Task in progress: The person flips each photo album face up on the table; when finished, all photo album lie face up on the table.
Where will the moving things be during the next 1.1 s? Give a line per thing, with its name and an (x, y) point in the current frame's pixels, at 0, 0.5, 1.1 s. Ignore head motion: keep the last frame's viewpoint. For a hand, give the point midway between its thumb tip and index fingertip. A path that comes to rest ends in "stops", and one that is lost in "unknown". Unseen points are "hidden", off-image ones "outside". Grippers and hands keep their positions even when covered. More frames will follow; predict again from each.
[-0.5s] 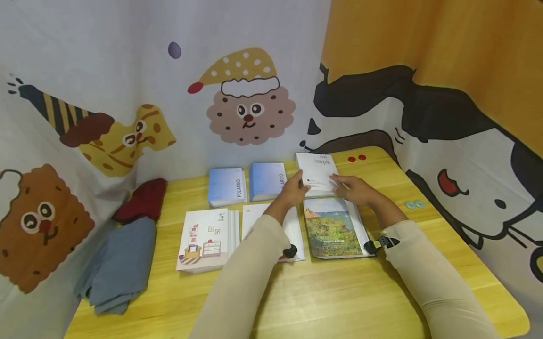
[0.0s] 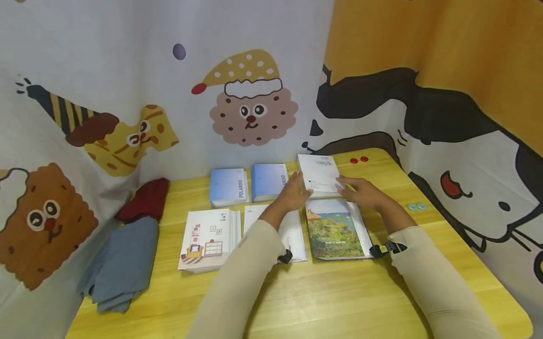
left hand: (307, 180) (261, 201) (204, 230)
right hand: (339, 184) (347, 197) (355, 207)

